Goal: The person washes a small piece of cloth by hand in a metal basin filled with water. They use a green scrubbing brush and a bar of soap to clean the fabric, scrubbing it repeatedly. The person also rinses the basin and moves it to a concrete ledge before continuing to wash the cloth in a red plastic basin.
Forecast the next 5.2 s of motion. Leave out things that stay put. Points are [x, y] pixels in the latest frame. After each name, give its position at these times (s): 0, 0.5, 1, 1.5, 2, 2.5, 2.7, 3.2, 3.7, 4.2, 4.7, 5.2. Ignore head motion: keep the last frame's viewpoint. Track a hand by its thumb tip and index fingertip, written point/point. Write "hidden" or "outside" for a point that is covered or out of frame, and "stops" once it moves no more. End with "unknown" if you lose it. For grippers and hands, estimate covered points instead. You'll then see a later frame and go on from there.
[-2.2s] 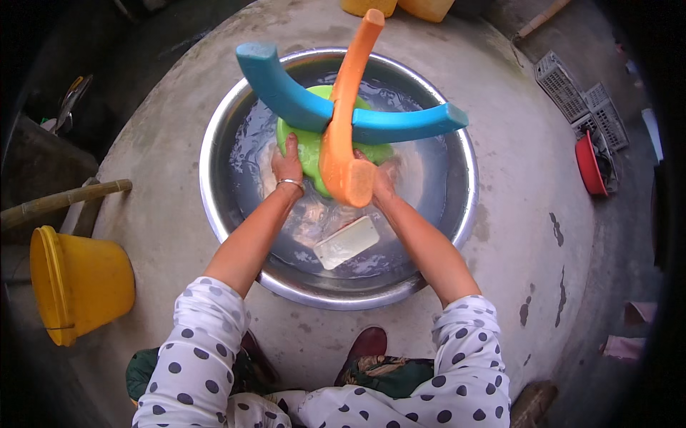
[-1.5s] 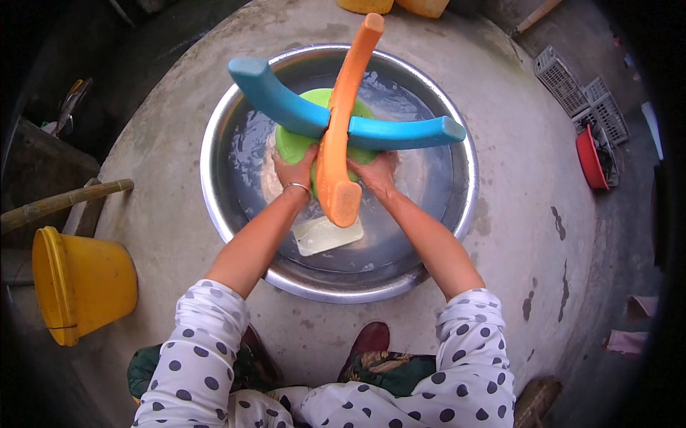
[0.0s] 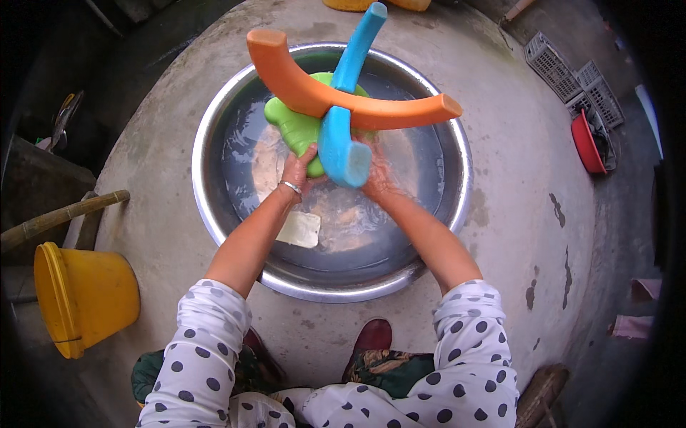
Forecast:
green plastic stool with orange and blue legs: [332, 113] [336, 119] [326, 118] [313, 116] [317, 115] [317, 113] [324, 119] [324, 112] [326, 118] [334, 133] [342, 137] [343, 135]
left hand: [315, 143]/[317, 140] [316, 150]/[322, 146] [276, 134]/[287, 136] [293, 144]/[286, 139] [300, 143]/[298, 138] [287, 136]/[295, 133] [268, 141]/[279, 131] [293, 138]/[287, 132] [285, 143]/[278, 134] [271, 140]/[288, 137] [258, 127]/[292, 118] [303, 106]/[293, 85]
right hand: [353, 169]/[351, 139] [357, 164]/[351, 140] [382, 134]/[373, 132] [347, 174]/[345, 152] [341, 159]/[332, 136] [379, 136]/[374, 131] [361, 142]/[356, 135] [349, 174]/[341, 134] [351, 168]/[339, 149] [352, 183]/[344, 165] [355, 145]/[363, 127] [424, 108]/[400, 113]

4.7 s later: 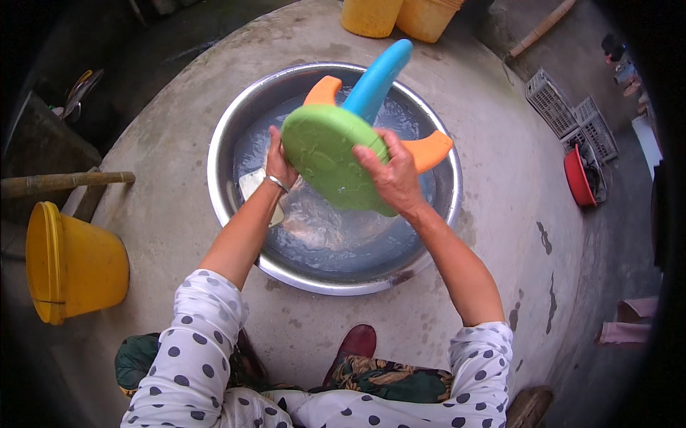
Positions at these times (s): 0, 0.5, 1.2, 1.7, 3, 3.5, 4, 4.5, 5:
green plastic stool with orange and blue legs: [348, 144] [349, 143] [344, 136] [345, 135] [556, 349] outside outside outside hidden
cream scrubbing brush with red bristles: [260, 195] [260, 195] [260, 195] [260, 195] [348, 252] [342, 246] [338, 244] [362, 250] [350, 219]
left hand: [273, 128]/[304, 126] [317, 113]/[310, 95] [288, 167]/[280, 159] [294, 215]/[298, 192] [289, 245]/[292, 242] [286, 243]/[288, 239] [287, 240]/[290, 237] [314, 244]/[307, 234] [338, 202]/[333, 205]
right hand: [360, 148]/[367, 136] [421, 127]/[399, 130] [370, 182]/[370, 168] [365, 196]/[371, 178] [532, 330]/[526, 338] outside outside [472, 387]/[487, 389] [354, 223]/[349, 185]

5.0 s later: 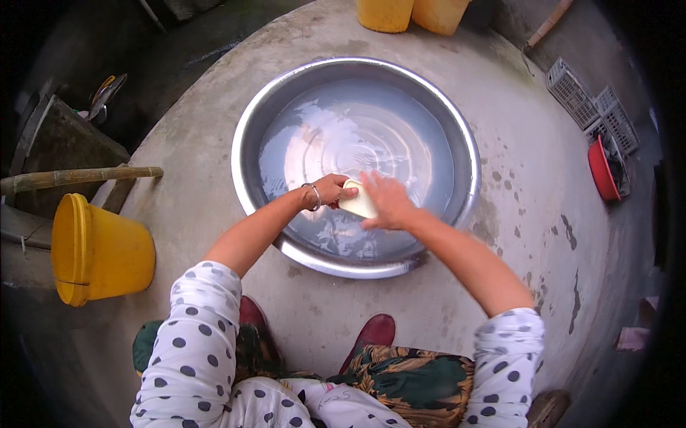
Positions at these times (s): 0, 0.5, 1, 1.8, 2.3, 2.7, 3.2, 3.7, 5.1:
cream scrubbing brush with red bristles: [359, 199] [373, 193] [402, 220] [286, 145] [300, 117] [291, 201] [412, 237] [395, 95] [378, 252]
left hand: [358, 191]/[355, 194] [358, 193]/[350, 185] [289, 162]/[287, 151] [258, 135]/[249, 119] [259, 133]/[253, 118] [258, 133]/[251, 118] [262, 145]/[253, 122] [256, 148]/[252, 121] [263, 147]/[254, 125]
right hand: [374, 211]/[368, 173] [377, 204]/[385, 192] [402, 235]/[406, 218] [271, 135]/[269, 150] [300, 95]/[296, 106] [278, 186]/[286, 198] [413, 235]/[415, 234] [401, 102]/[390, 99] [366, 258]/[361, 243]

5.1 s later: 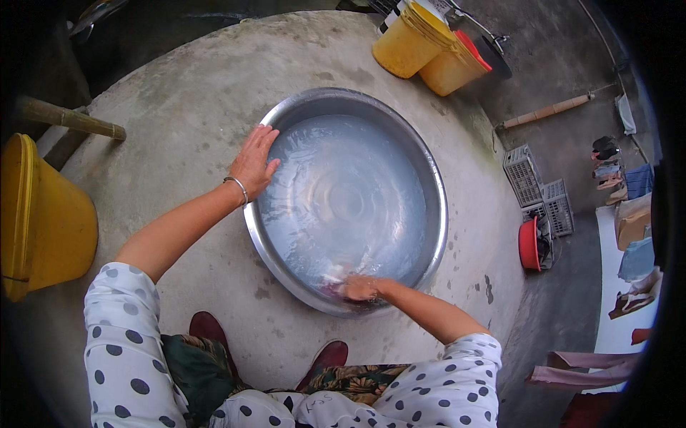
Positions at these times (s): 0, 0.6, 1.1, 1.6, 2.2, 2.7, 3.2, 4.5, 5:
cream scrubbing brush with red bristles: [343, 287] [317, 151] [354, 208] [416, 209] [402, 240] [370, 223] [356, 217] [395, 302] [416, 339]
white soap dish with green soap: [420, 376] [420, 376] [420, 376] [420, 376] [420, 376] [420, 376] [420, 376] [456, 254] [491, 246]
left hand: [274, 161]/[275, 133] [274, 162]/[276, 131] [277, 162]/[280, 132] [277, 173]/[291, 146] [350, 232]/[347, 227] [363, 221]/[357, 209] [347, 212]/[341, 201] [413, 303]/[392, 298] [431, 341]/[407, 320]
right hand: [337, 292]/[329, 275] [316, 158]/[314, 143] [354, 229]/[353, 202] [409, 234]/[417, 209] [377, 251]/[396, 232] [433, 324]/[448, 324] [399, 376]/[431, 381] [440, 275]/[469, 230] [469, 279]/[494, 207]

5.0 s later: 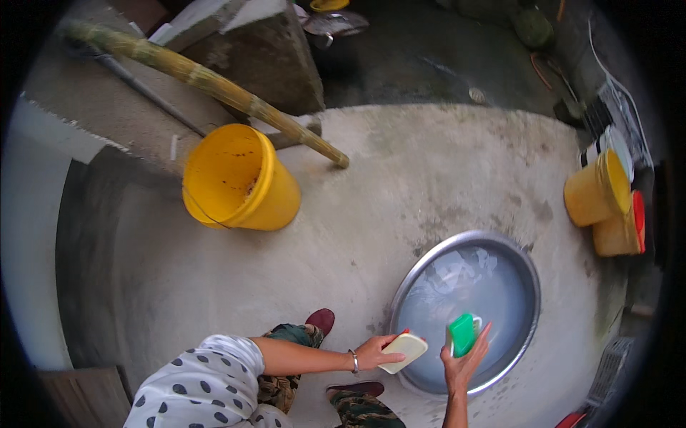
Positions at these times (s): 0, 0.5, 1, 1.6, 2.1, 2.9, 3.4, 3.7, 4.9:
cream scrubbing brush with red bristles: [402, 352] [314, 259] [188, 167] [211, 53] [187, 25] [183, 16] [194, 15] [190, 9] [190, 9]
white soap dish with green soap: [463, 335] [476, 282] [344, 28] outside [187, 12] [167, 25] stops
left hand: [404, 354]/[407, 341] [314, 276]/[314, 258] [197, 165]/[208, 164] [218, 52]/[226, 60] [197, 25]/[196, 33] [203, 14]/[188, 28] [229, 9]/[221, 14] [227, 35]/[225, 40] [432, 102]/[432, 111]
right hand: [450, 348]/[492, 322] [448, 342]/[519, 247] [379, 138]/outside outside [197, 17]/outside [184, 10]/[188, 19] [200, 12]/[199, 16] outside [467, 332]/[458, 332]

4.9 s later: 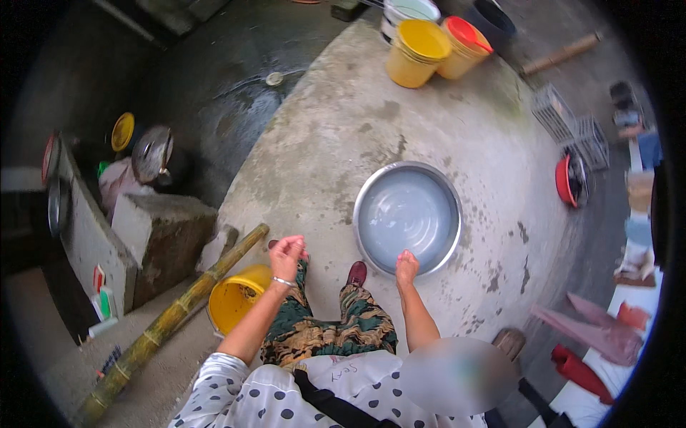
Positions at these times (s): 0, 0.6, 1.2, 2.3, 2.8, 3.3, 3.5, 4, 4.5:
large metal basin: [407, 219] [407, 219] [407, 219] [404, 217] [391, 200] [359, 165] [342, 154] [309, 141] [310, 138]
left hand: [299, 240]/[301, 239] [350, 237]/[351, 237] [384, 241]/[382, 243] [367, 257]/[363, 260] [351, 239]/[344, 234] [314, 198]/[307, 198] [330, 221]/[325, 221] [327, 239]/[315, 236] [262, 260]/[260, 258]
right hand: [404, 253]/[399, 258] [409, 271]/[404, 274] [412, 240]/[411, 239] [443, 257]/[442, 256] [430, 244]/[432, 242] [393, 206]/[395, 201] [362, 200]/[361, 197] [312, 193]/[312, 193] [364, 167]/[379, 161]

